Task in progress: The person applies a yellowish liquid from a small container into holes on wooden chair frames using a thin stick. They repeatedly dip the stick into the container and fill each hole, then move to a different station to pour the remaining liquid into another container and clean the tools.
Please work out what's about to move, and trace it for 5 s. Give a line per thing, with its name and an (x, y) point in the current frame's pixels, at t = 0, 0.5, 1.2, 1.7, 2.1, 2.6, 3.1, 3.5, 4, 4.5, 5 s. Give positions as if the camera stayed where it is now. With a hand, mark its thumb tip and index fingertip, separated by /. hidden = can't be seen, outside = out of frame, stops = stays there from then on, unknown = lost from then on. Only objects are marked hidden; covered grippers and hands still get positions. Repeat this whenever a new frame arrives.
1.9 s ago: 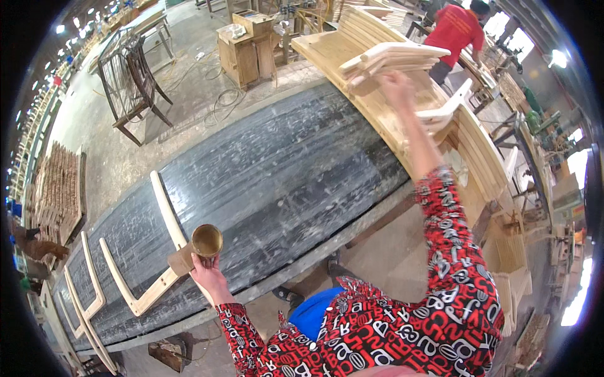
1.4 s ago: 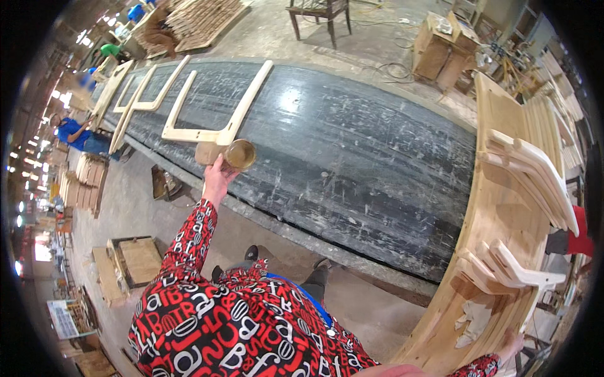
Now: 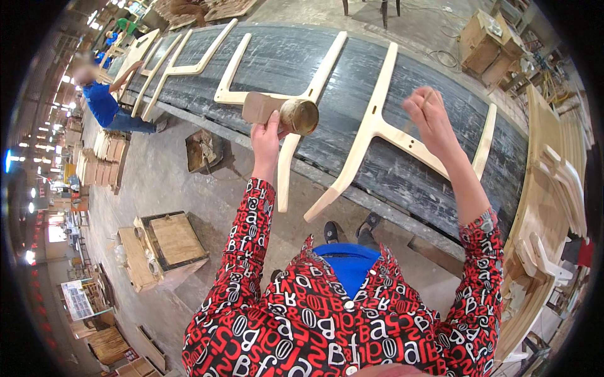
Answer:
small glue cup with flat wooden handle: (294, 115) (334, 89) (351, 83) (357, 94) (339, 104) (329, 111) (335, 108) (354, 103) (358, 102) (331, 109) (325, 113)
thin glue applicator stick: (459, 127) (402, 88) (404, 97) (408, 99) (400, 98) (380, 94) (388, 99) (398, 109) (398, 116) (394, 97) (378, 93)
left hand: (276, 111)/(280, 109) (315, 79)/(315, 78) (333, 78)/(338, 78) (344, 90)/(349, 91) (325, 103)/(329, 103) (314, 111)/(319, 111) (322, 106)/(327, 106) (339, 100)/(343, 97) (342, 99)/(346, 99) (315, 110)/(319, 110) (309, 115)/(315, 113)
right hand: (413, 109)/(414, 106) (396, 81)/(391, 88) (408, 94)/(406, 94) (414, 95)/(412, 99) (395, 96)/(400, 99) (376, 93)/(383, 95) (388, 99)/(387, 96) (400, 101)/(398, 106) (408, 113)/(406, 117) (389, 94)/(394, 99) (373, 91)/(380, 94)

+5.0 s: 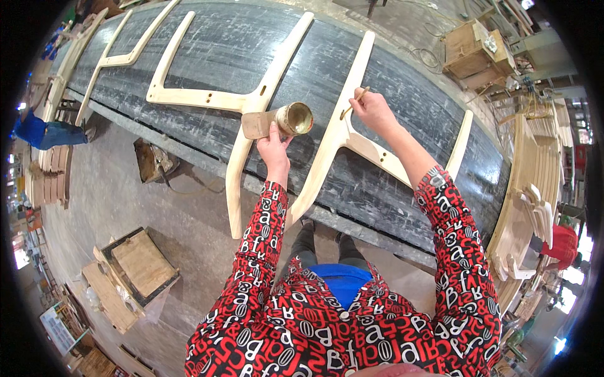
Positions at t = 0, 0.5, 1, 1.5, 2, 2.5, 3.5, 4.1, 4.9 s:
small glue cup with flat wooden handle: (291, 120) (299, 115) (360, 96) (391, 94) (363, 104) (360, 131) (300, 138) (292, 141) (294, 133)
thin glue applicator stick: (357, 100) (367, 114) (436, 137) (451, 148) (417, 138) (410, 152) (371, 132) (369, 133) (366, 129)
left hand: (273, 122)/(278, 119) (282, 115)/(285, 112) (331, 98)/(328, 82) (365, 96)/(357, 72) (343, 102)/(342, 93) (341, 127)/(345, 125) (280, 141)/(286, 138) (273, 145)/(277, 141) (277, 132)/(281, 129)
right hand: (351, 98)/(359, 102) (363, 116)/(362, 113) (438, 133)/(433, 131) (453, 144)/(448, 144) (425, 143)/(424, 140) (421, 152)/(417, 155) (366, 131)/(372, 133) (370, 135)/(366, 133) (364, 131)/(366, 128)

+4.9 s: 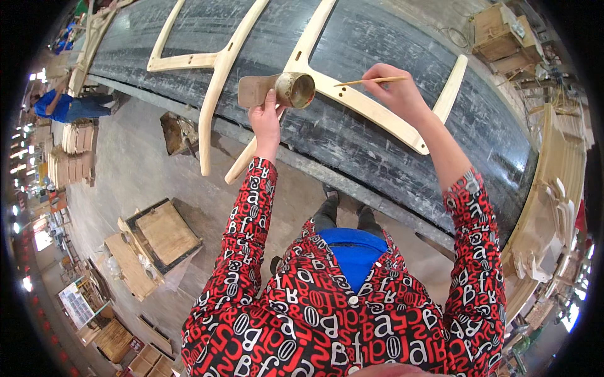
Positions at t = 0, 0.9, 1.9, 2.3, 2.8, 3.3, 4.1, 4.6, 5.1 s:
small glue cup with flat wooden handle: (291, 90) (418, 31) (397, 55) (399, 98) (369, 113) (332, 118) (306, 116) (300, 133) (293, 161)
thin glue applicator stick: (369, 81) (501, 129) (454, 106) (453, 132) (452, 140) (435, 126) (407, 98) (421, 120) (395, 110)
left hand: (270, 90)/(277, 87) (369, 25)/(373, 2) (366, 52)/(363, 40) (377, 94)/(381, 89) (350, 111)/(356, 110) (313, 120)/(317, 117) (287, 121)/(291, 117) (281, 139)/(283, 134) (275, 171)/(277, 164)
right hand: (367, 84)/(369, 81) (498, 124)/(496, 121) (470, 111)/(461, 114) (464, 136)/(461, 135) (452, 135)/(451, 139) (436, 121)/(437, 127) (400, 99)/(406, 101) (425, 116)/(424, 119) (392, 112)/(394, 111)

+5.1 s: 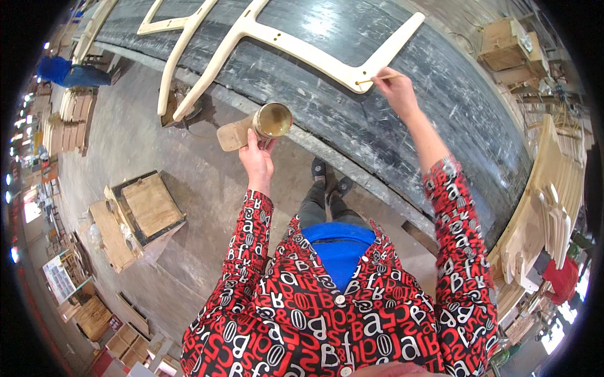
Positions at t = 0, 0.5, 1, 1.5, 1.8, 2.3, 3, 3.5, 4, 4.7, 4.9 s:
small glue cup with flat wooden handle: (269, 122) (263, 109) (226, 80) (228, 57) (262, 46) (233, 84) (192, 152) (160, 182) (101, 217) (117, 236) (120, 239)
thin glue applicator stick: (379, 78) (377, 72) (291, 68) (282, 57) (322, 37) (321, 36) (236, 12) (157, 10) (81, 196) (85, 217) (90, 223)
left hand: (250, 130)/(253, 125) (244, 115)/(246, 109) (204, 87)/(208, 79) (209, 63)/(214, 58) (244, 48)/(249, 47) (215, 89)/(223, 86) (180, 161)/(185, 156) (151, 193)/(154, 189) (97, 232)/(99, 225) (114, 249)/(117, 244) (114, 248)/(118, 244)
right hand: (375, 79)/(378, 79) (373, 76)/(372, 74) (289, 58)/(288, 66) (288, 49)/(287, 52) (329, 30)/(328, 37) (323, 27)/(323, 33) (273, 22)/(279, 21) (137, 30)/(143, 29) (78, 196)/(80, 195) (86, 218)/(86, 218) (89, 218)/(87, 220)

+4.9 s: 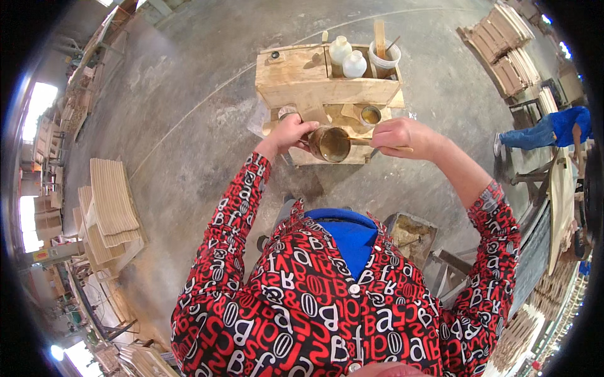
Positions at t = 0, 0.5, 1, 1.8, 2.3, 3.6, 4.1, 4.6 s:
small glue cup with flat wooden handle: (328, 143) (300, 106) (259, 134) (249, 144) (219, 111) (243, 79) (277, 84) (297, 133)
thin glue applicator stick: (376, 143) (416, 105) (438, 85) hidden hidden (437, 73) stops
flat wooden stirring paddle: (379, 40) (379, 40) (379, 40) (379, 40) (379, 40) (432, 96) (321, 122) (204, 216)
left hand: (318, 122)/(320, 124) (301, 87)/(298, 92) (246, 125)/(254, 126) (237, 140)/(244, 133) (203, 105)/(216, 96) (234, 61)/(248, 64) (274, 60)/(286, 66) (301, 83)/(320, 106)
right hand: (384, 150)/(383, 145) (411, 112)/(403, 111) (446, 77)/(449, 79) (427, 61)/(428, 57) (434, 84)/(439, 79) (417, 117)/(415, 111) (336, 167)/(340, 162) (275, 230)/(281, 206)

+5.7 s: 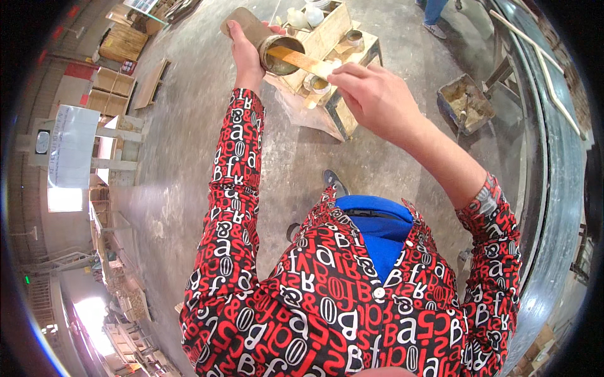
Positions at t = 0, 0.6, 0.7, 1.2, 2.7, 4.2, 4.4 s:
small glue cup with flat wooden handle: (277, 53) (270, 54) (270, 54) (269, 52) (273, 52) (258, 83) (258, 108)
flat wooden stirring paddle: (302, 61) (300, 76) (299, 67) (305, 52) (298, 63) (279, 77) (277, 101)
left hand: (229, 23)/(266, 24) (222, 26)/(257, 27) (222, 24)/(257, 25) (221, 20)/(258, 21) (225, 16)/(260, 19) (210, 66)/(241, 59) (214, 95)/(241, 88)
right hand: (347, 90)/(341, 82) (340, 100)/(332, 92) (343, 89)/(336, 82) (348, 80)/(342, 71) (349, 84)/(344, 77) (307, 63)/(306, 64) (302, 88)/(300, 88)

